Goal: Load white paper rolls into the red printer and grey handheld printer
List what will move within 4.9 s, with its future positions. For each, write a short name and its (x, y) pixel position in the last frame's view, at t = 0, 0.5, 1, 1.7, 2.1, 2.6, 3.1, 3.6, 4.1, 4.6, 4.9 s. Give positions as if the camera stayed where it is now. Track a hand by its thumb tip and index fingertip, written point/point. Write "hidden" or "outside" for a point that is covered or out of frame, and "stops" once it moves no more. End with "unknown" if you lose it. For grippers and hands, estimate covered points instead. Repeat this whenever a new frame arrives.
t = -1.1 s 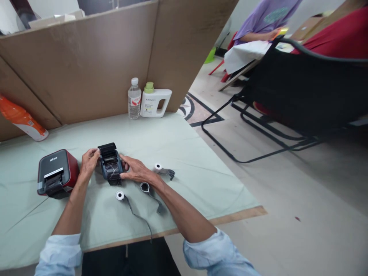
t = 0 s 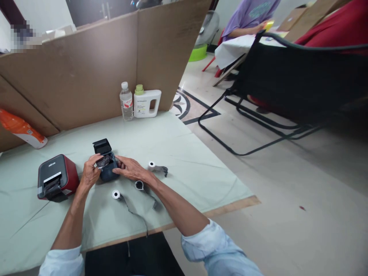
paper roll with long dark strip: (103, 162) (95, 153) (135, 150) (137, 165) (143, 170) (144, 173) stops
left hand: (101, 164)/(105, 160) (102, 153)/(99, 159) (139, 154)/(136, 159) (137, 168)/(146, 167) (143, 173)/(154, 172) (139, 179)/(137, 173) (139, 167)/(142, 164) (140, 188)/(142, 179) (139, 186)/(143, 180) (149, 163)/(154, 158) (146, 161)/(152, 159)
right hand: (112, 171)/(112, 164) (115, 164)/(111, 159) (133, 158)/(134, 160) (169, 176)/(168, 178) (170, 199)/(168, 201) (173, 175)/(172, 171) (164, 168)/(162, 170) (170, 182)/(169, 178) (156, 198)/(157, 191) (164, 167)/(162, 169) (160, 162)/(157, 165)

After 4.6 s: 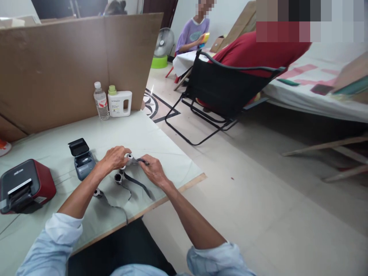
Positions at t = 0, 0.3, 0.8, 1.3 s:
white paper roll with short grey strip: (129, 158) (126, 159) (83, 161) (80, 164)
left hand: (126, 159)/(130, 155) (123, 158)/(128, 156) (81, 163)/(84, 159) (81, 165)/(83, 160)
right hand: (139, 161)/(138, 164) (135, 157)/(132, 160) (93, 156)/(89, 159) (88, 161)/(84, 163)

